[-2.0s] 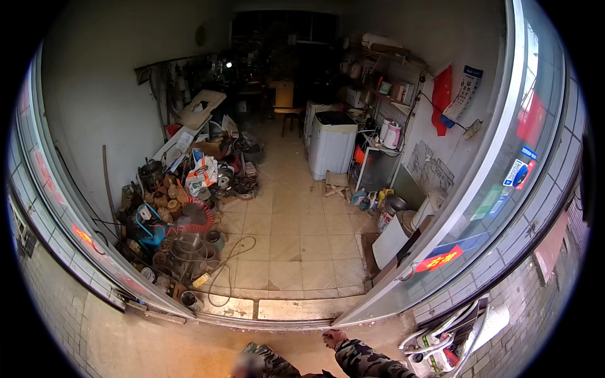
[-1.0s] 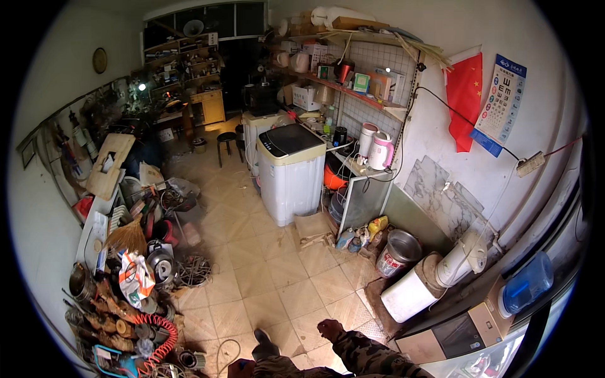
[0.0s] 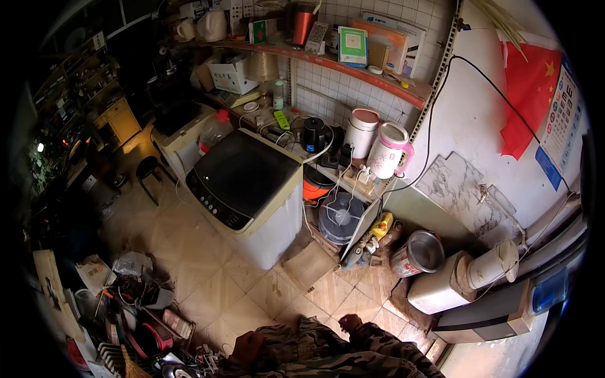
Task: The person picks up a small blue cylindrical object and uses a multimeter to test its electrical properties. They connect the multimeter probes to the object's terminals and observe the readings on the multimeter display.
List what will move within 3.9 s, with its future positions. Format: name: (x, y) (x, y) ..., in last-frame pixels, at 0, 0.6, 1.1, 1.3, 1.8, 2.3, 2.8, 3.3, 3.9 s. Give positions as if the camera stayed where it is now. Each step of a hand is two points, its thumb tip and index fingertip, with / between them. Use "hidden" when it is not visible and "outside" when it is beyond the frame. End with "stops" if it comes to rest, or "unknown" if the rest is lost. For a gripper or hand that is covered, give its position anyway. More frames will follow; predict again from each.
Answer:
blue cylindrical battery: hidden hidden hidden hidden hidden (257, 226) (254, 188) (245, 152) (242, 158)
black battery charger with short cable: hidden hidden hidden hidden hidden (340, 141) (301, 130) (237, 158) (227, 156)
left hand: (264, 339)/(263, 340) (243, 231)/(241, 232) (261, 212)/(258, 214) (261, 214)/(258, 216) (262, 210)/(257, 212) (263, 223)/(257, 227) (262, 187)/(265, 191) (238, 142)/(255, 147) (229, 144)/(244, 150)
right hand: (337, 322)/(338, 327) (309, 276)/(310, 280) (319, 203)/(320, 207) (330, 175)/(333, 173) (338, 167)/(344, 168) (343, 143)/(345, 147) (302, 138)/(307, 138) (237, 167)/(246, 163) (234, 163)/(242, 156)

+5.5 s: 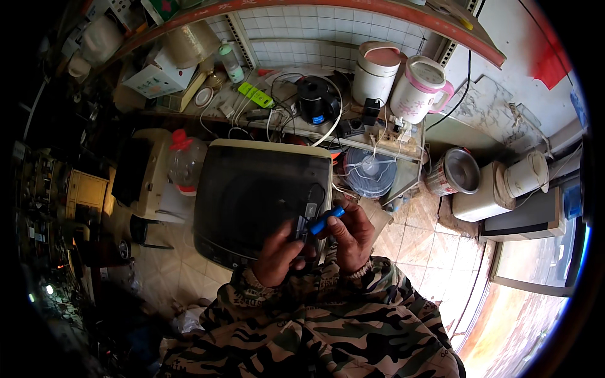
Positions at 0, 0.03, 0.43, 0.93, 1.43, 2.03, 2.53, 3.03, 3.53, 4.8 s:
blue cylindrical battery: (326, 221) (326, 221) (324, 220) (323, 219) (315, 223) (305, 224) (299, 220) (300, 226) (302, 234) (307, 228)
black battery charger with short cable: (300, 230) (300, 230) (309, 223) (309, 222) (311, 222) (305, 221) (299, 218) (300, 222) (303, 228) (308, 227)
left hand: (301, 240)/(306, 219) (302, 239)/(306, 217) (307, 244)/(306, 209) (305, 241)/(302, 216) (299, 237)/(296, 214) (305, 240)/(301, 231) (292, 225)/(306, 215) (293, 234)/(306, 217) (288, 230)/(310, 220) (307, 238)/(314, 228)
right hand: (331, 219)/(335, 202) (331, 220)/(336, 202) (325, 223)/(331, 202) (322, 224)/(331, 199) (307, 236)/(316, 208) (303, 235)/(309, 230) (305, 228)/(309, 213) (306, 236)/(312, 219) (308, 236)/(309, 224) (324, 227)/(320, 220)

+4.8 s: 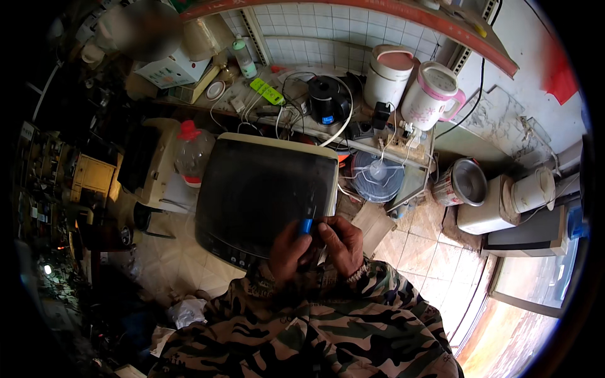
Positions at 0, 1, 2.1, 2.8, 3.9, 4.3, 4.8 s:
blue cylindrical battery: (306, 228) hidden hidden hidden hidden hidden (279, 215)
black battery charger with short cable: (307, 227) (312, 254) (303, 248) (284, 257) (284, 227) (282, 206) (280, 211)
left hand: (306, 237)/(314, 229) (318, 267)/(313, 252) (311, 257)/(304, 258) (295, 262)/(287, 258) (285, 231)/(287, 222) (280, 204)/(285, 204) (266, 200)/(279, 200)
right hand: (324, 228)/(321, 220) (350, 208)/(345, 211) (328, 207)/(325, 205) (322, 212)/(325, 201) (288, 232)/(287, 228) (287, 198)/(280, 191) (331, 86)/(329, 85)

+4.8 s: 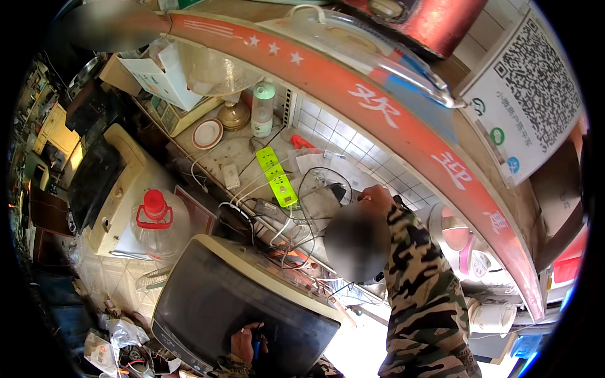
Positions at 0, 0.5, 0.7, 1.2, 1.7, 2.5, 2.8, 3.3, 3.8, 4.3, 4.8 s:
blue cylindrical battery: (257, 348) (260, 349) (260, 349) (261, 348) hidden hidden hidden (259, 342) (249, 338) (248, 365) outside
black battery charger with short cable: (259, 344) (260, 344) (261, 344) (262, 343) hidden hidden hidden (259, 337) (250, 333) (248, 362) outside
small black power adapter: (337, 192) (337, 191) (338, 190) (344, 192) (366, 188) (369, 193) (371, 202) hidden hidden hidden hidden
left hand: (245, 331)/(258, 325) (249, 330)/(261, 325) (250, 330)/(263, 327) (251, 329)/(263, 325) (253, 329)/(264, 324) (250, 322)/(262, 320) (253, 321)/(260, 318) (248, 321)/(261, 318) (237, 315)/(251, 313) (229, 347)/(247, 342) outside/(232, 375)
right hand: (361, 204)/(358, 198) (343, 201)/(344, 189) (343, 201)/(347, 190) (352, 207)/(352, 193) (373, 196)/(371, 182) (368, 198)/(375, 187) (371, 204)/(379, 194) (348, 312)/(353, 307) (301, 348)/(306, 344) (278, 368)/(287, 355) outside

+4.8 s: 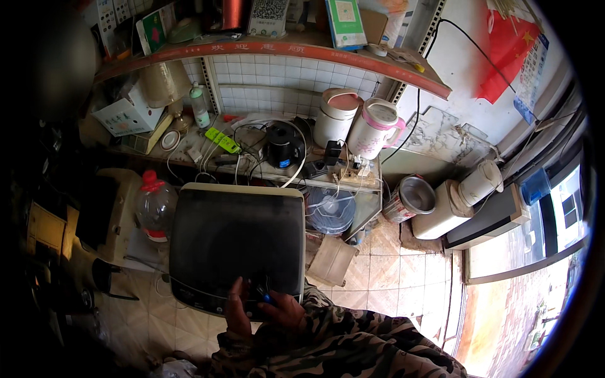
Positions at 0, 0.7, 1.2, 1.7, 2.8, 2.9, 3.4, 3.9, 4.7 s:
blue cylindrical battery: (267, 298) (291, 279) (291, 277) (275, 300) (145, 338) (126, 332) (86, 318) (67, 290) (36, 250)
black battery charger with short cable: (262, 294) (284, 277) (281, 276) (262, 307) (138, 342) (120, 336) (82, 321) (63, 291) (34, 251)
left hand: (229, 295)/(240, 280) (218, 268)/(217, 258) (210, 266)/(205, 257) (199, 319)/(192, 314) (130, 361)/(134, 358) (117, 359)/(120, 356) (80, 342)/(84, 341) (56, 299)/(59, 298) (32, 261)/(34, 262)
right hand: (261, 308)/(261, 297) (286, 288)/(289, 276) (287, 285)/(282, 271) (272, 310)/(265, 299) (147, 346)/(145, 338) (128, 339)/(126, 332) (87, 324)/(88, 318) (66, 292)/(67, 289) (36, 252)/(37, 250)

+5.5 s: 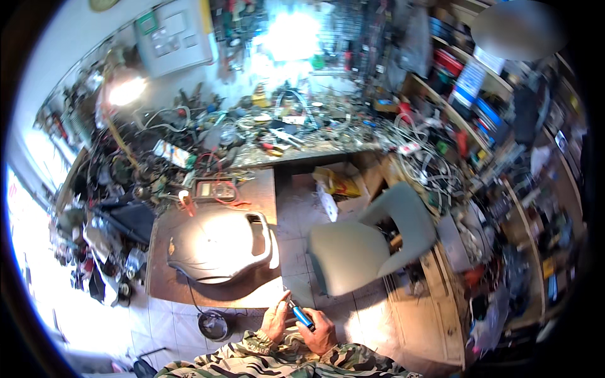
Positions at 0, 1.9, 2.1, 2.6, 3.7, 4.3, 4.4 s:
blue cylindrical battery: (302, 317) (259, 313) (253, 316) (254, 308) (260, 315) (267, 307) (269, 306)
black battery charger with short cable: (300, 314) (256, 310) (250, 313) (252, 305) (259, 311) (267, 304) (268, 304)
multimeter with red and black leads: (216, 189) (216, 189) (216, 189) (216, 189) (216, 189) (201, 194) (189, 183)
left hand: (284, 304)/(289, 293) (228, 309)/(224, 310) (225, 311)/(221, 311) (227, 306)/(224, 304) (231, 314)/(227, 314) (239, 306)/(236, 307) (240, 306)/(237, 308)
right hand: (299, 323)/(306, 310) (267, 211)/(271, 210) (284, 238)/(284, 236) (276, 275)/(268, 275) (226, 186)/(224, 184) (194, 179)/(198, 176) (185, 169)/(189, 166)

